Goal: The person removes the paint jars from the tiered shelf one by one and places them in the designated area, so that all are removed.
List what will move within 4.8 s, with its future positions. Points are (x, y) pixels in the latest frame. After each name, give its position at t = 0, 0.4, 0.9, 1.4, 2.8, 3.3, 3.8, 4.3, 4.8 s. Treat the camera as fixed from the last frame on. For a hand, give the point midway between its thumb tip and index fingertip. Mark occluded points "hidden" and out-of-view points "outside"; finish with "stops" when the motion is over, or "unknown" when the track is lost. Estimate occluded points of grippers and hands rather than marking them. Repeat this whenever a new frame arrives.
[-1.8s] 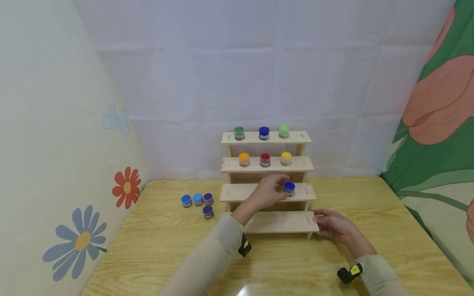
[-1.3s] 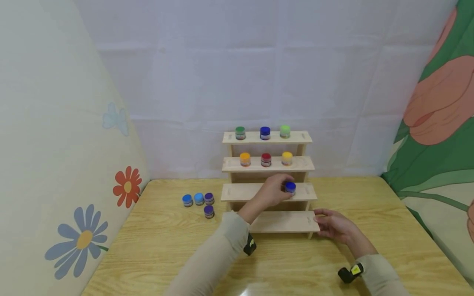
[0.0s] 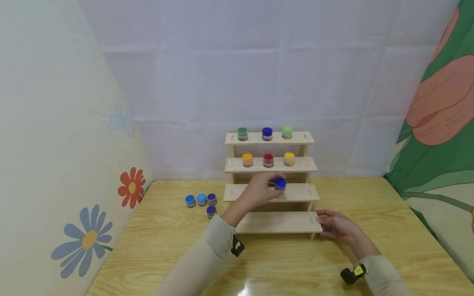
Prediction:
dark blue paint jar: (280, 186) (269, 186) (258, 188) (244, 189) (207, 195) (199, 198) (194, 202) (194, 207) (195, 210)
left hand: (268, 184) (258, 185) (246, 186) (233, 188) (196, 192) (188, 195) (183, 198) (183, 203) (184, 207)

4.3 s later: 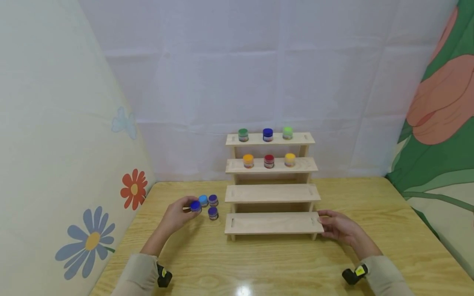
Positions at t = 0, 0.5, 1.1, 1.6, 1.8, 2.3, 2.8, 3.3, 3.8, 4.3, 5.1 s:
left hand: (184, 204) (186, 208) (188, 211) (188, 212) (188, 212) (189, 197) (205, 176) (221, 161) (230, 157) (234, 159) (234, 159)

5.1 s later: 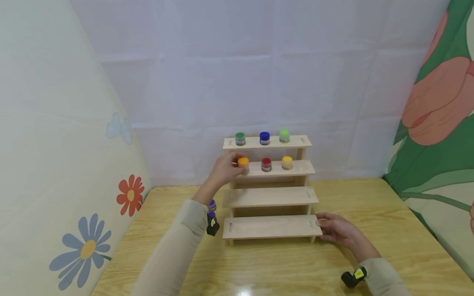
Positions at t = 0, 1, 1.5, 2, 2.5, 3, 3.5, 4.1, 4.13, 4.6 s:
orange paint jar: (243, 164) (213, 176) (198, 187) (187, 197) (180, 205) (180, 211) (181, 216) stops
left hand: (231, 163) (203, 175) (188, 184) (176, 194) (170, 201) (169, 207) (170, 213) (172, 216) stops

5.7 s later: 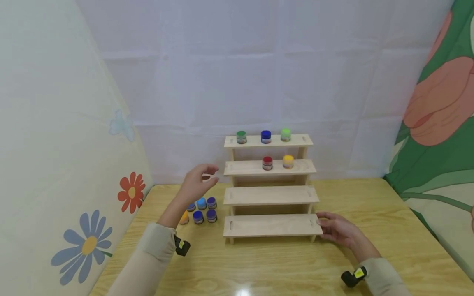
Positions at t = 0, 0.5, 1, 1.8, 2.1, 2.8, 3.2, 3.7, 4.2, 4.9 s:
red paint jar: (267, 163) (267, 163) (267, 163) (267, 163) (267, 162) (255, 164) (240, 171) (222, 183) (212, 193) (207, 204)
left hand: (204, 173) (233, 162) (249, 159) (255, 163) (255, 163) (243, 164) (228, 170) (211, 182) (202, 191) (196, 203)

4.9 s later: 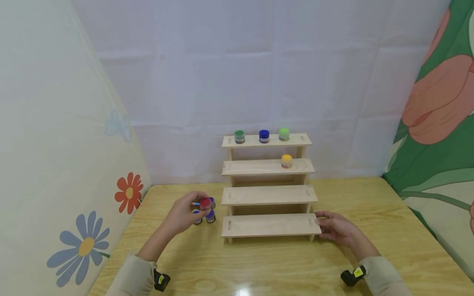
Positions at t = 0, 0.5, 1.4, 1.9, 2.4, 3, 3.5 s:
red paint jar: (205, 205) (204, 214) (206, 227) (207, 230) (207, 231) (207, 231) hidden
left hand: (194, 204) (192, 212) (195, 227) (195, 229) (199, 208) (232, 180) (256, 164)

